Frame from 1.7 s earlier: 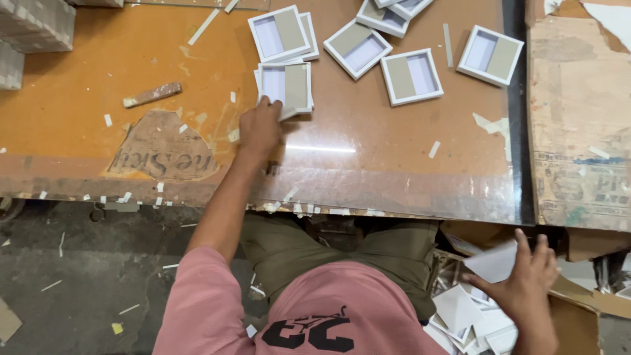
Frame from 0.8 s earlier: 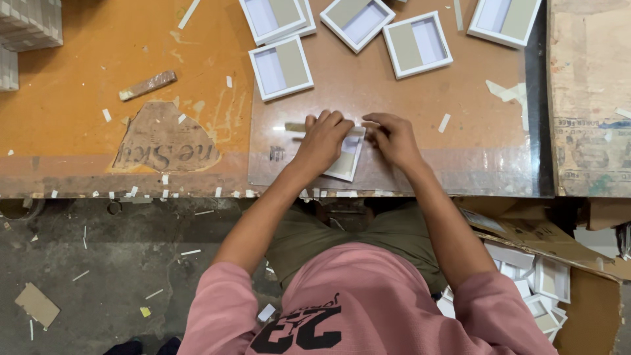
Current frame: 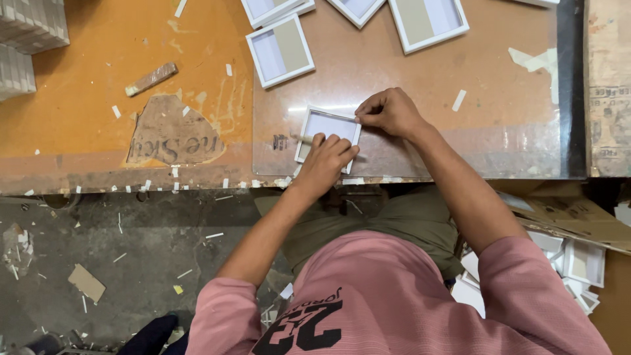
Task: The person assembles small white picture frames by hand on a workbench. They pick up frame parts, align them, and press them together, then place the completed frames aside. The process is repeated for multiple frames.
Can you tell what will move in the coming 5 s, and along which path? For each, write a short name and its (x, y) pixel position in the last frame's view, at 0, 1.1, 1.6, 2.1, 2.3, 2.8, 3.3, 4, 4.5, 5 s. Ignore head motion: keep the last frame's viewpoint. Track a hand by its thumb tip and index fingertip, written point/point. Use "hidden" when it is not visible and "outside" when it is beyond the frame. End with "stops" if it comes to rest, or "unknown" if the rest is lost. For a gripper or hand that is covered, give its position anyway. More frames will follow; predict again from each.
white square frame with tan insert: (328, 139) (326, 132) (324, 136) (326, 136) (327, 132) (327, 131) (328, 130) (328, 133) outside hidden
flat wooden smoothing stick: (320, 144) (299, 189) (304, 172) (297, 164) (294, 152) (266, 134) (282, 120) (264, 133) (231, 151) (229, 153)
left hand: (342, 161)/(355, 150) (326, 163)/(303, 155) (317, 169)/(303, 157) (313, 156)/(312, 163) (312, 150)/(303, 153) (279, 112)/(284, 130) (304, 121)/(291, 122) (284, 126)/(270, 128) (248, 128)/(238, 129) (244, 128)/(235, 128)
right hand: (359, 120)/(362, 117) (335, 162)/(353, 146) (353, 146)/(351, 140) (326, 171)/(339, 145) (327, 167)/(343, 148) (328, 167)/(345, 149) (329, 167)/(345, 150) (333, 169)/(349, 151) (214, 28)/(232, 4) (238, 67)/(224, 18)

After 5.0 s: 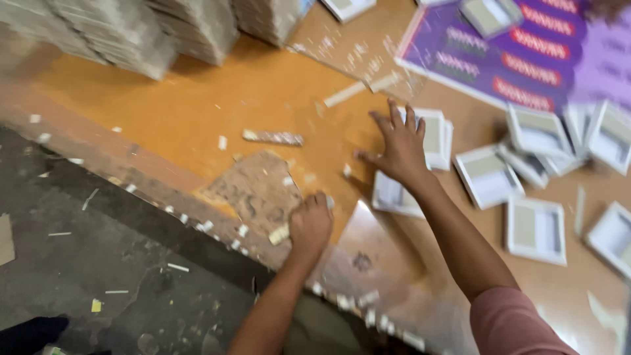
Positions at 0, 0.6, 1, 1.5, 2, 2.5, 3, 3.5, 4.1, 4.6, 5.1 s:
white square frame with tan insert: (396, 195) (416, 282) (424, 286) (420, 288) (424, 296) (427, 297) (428, 294) (421, 279) (424, 284) (437, 296) (448, 302)
flat wooden smoothing stick: (300, 220) (315, 220) (357, 260) (354, 323) (386, 235) (382, 267) (406, 278) (426, 274) (383, 306) (395, 309) (412, 231)
left hand: (327, 207)/(319, 202) (353, 211)/(341, 204) (385, 263)/(402, 251) (369, 326)/(393, 316) (413, 247)/(424, 247) (395, 264)/(403, 256) (425, 272)/(428, 259) (450, 265)/(453, 259) (392, 306)/(401, 295) (403, 307)/(419, 296) (432, 230)/(441, 217)
right hand: (360, 159)/(376, 119) (388, 311)/(395, 292) (393, 309)/(394, 293) (396, 323)/(396, 307) (404, 320)/(401, 303) (405, 318)/(402, 302) (406, 318)/(412, 300) (408, 310)/(456, 292) (396, 313)/(411, 293) (408, 308)/(407, 308) (439, 315)/(430, 321)

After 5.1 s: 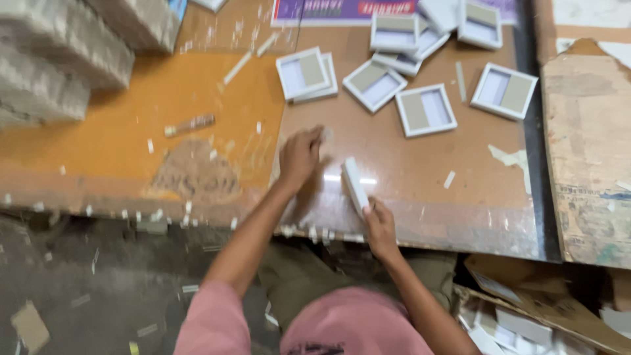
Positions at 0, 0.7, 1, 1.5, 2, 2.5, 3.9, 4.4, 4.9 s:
white square frame with tan insert: (356, 186) (356, 188) (353, 188) (347, 202) (350, 194) (356, 215) (350, 175) (348, 179) (345, 180)
flat wooden smoothing stick: (309, 146) (340, 181) (348, 205) (306, 174) (342, 220) (308, 181) (318, 157) (332, 210) (336, 197)
left hand: (322, 137)/(326, 124) (356, 184)/(355, 167) (366, 202)/(367, 188) (325, 163)/(324, 160) (369, 227)/(361, 202) (326, 165)/(327, 158) (342, 150)/(351, 144) (343, 201)/(353, 189) (354, 208)/(363, 204)
right hand: (367, 206)/(364, 214) (359, 202)/(360, 191) (361, 209)/(361, 186) (341, 209)/(342, 189) (354, 227)/(353, 196) (349, 221)/(351, 202) (351, 211)/(376, 149) (356, 213)/(375, 156) (361, 214)/(366, 162)

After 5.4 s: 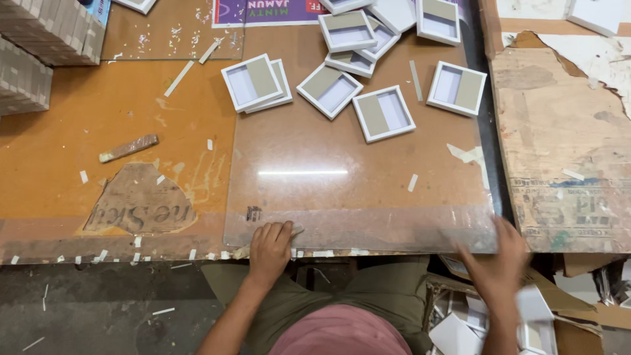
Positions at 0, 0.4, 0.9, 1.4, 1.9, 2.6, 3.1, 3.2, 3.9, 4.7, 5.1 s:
white square frame with tan insert: (384, 113) (377, 143) (348, 185) (355, 189) (353, 203) (360, 196) (356, 200) (351, 197) (328, 226) (318, 207) (333, 207)
flat wooden smoothing stick: (267, 243) (280, 212) (299, 228) (306, 163) (318, 168) (326, 171) (300, 193) (294, 200) (285, 188) (273, 173) (320, 224)
left hand: (292, 231)/(292, 221) (290, 204)/(294, 192) (322, 217)/(331, 207) (327, 169)/(338, 163) (328, 180)/(340, 172) (333, 162)/(336, 161) (307, 184)/(308, 179) (296, 185)/(298, 181) (298, 186)/(308, 169) (284, 164)/(287, 160) (324, 224)/(331, 207)
right hand: (455, 245)/(493, 216) (352, 174)/(356, 151) (340, 220)/(348, 188) (340, 216)/(336, 187) (337, 235)/(331, 204) (343, 231)/(326, 213) (325, 231)/(335, 199) (319, 227)/(333, 194) (327, 254)/(325, 225) (328, 232)/(322, 226) (331, 226)/(325, 219)

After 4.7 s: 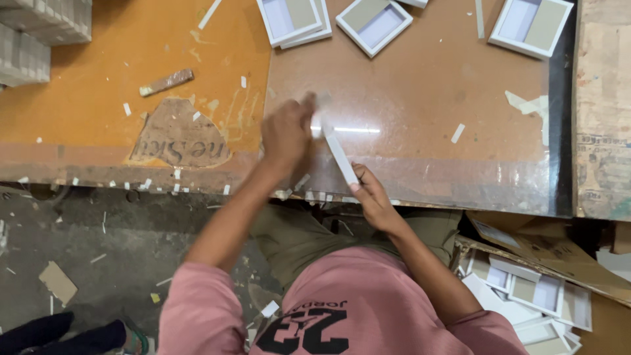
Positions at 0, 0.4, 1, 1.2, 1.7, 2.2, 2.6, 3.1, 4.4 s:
white square frame with tan insert: (340, 158) (356, 156) (344, 160) (349, 166) (332, 155) (333, 161) (343, 173) (352, 174) (331, 163)
flat wooden smoothing stick: (296, 121) (342, 177) (303, 106) (338, 162) (337, 191) (272, 112) (335, 187) (342, 193) (319, 139)
left hand: (308, 112)/(311, 107) (347, 177)/(356, 161) (339, 117)/(331, 96) (354, 172)/(341, 142) (360, 191)/(359, 178) (293, 109)/(293, 107) (354, 194)/(351, 175) (358, 189)/(360, 178) (325, 142)/(330, 131)
right hand: (350, 187)/(345, 180) (354, 181)/(349, 173) (345, 184)/(348, 181) (342, 193)/(342, 170) (341, 189)/(341, 160) (339, 183)/(341, 160) (348, 210)/(349, 162) (352, 206)/(350, 177) (349, 199)/(379, 155)

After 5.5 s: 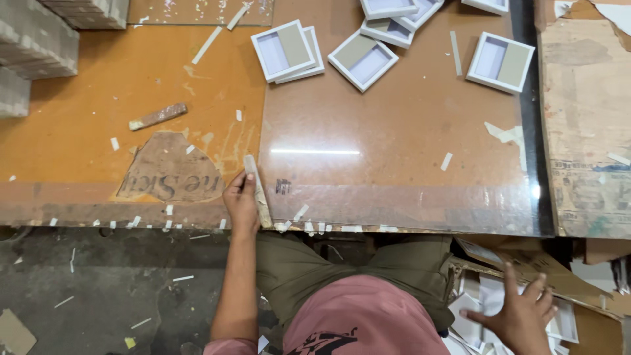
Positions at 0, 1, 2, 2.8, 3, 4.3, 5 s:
white square frame with tan insert: (363, 59) (353, 163) (345, 179) (351, 197) (354, 206) (354, 183) (348, 185)
flat wooden smoothing stick: (257, 190) (333, 174) (331, 176) (321, 166) (325, 181) (348, 189) (251, 158)
left hand: (254, 176)/(255, 169) (344, 162)/(345, 153) (342, 179)/(336, 147) (336, 158)/(331, 144) (350, 192)/(340, 179) (358, 190)/(354, 166) (256, 141)/(250, 131)
right hand: (465, 313)/(511, 264) (364, 183)/(357, 178) (340, 198)/(341, 170) (346, 202)/(345, 181) (348, 239)/(346, 182) (367, 208)/(357, 190) (370, 201)/(355, 183)

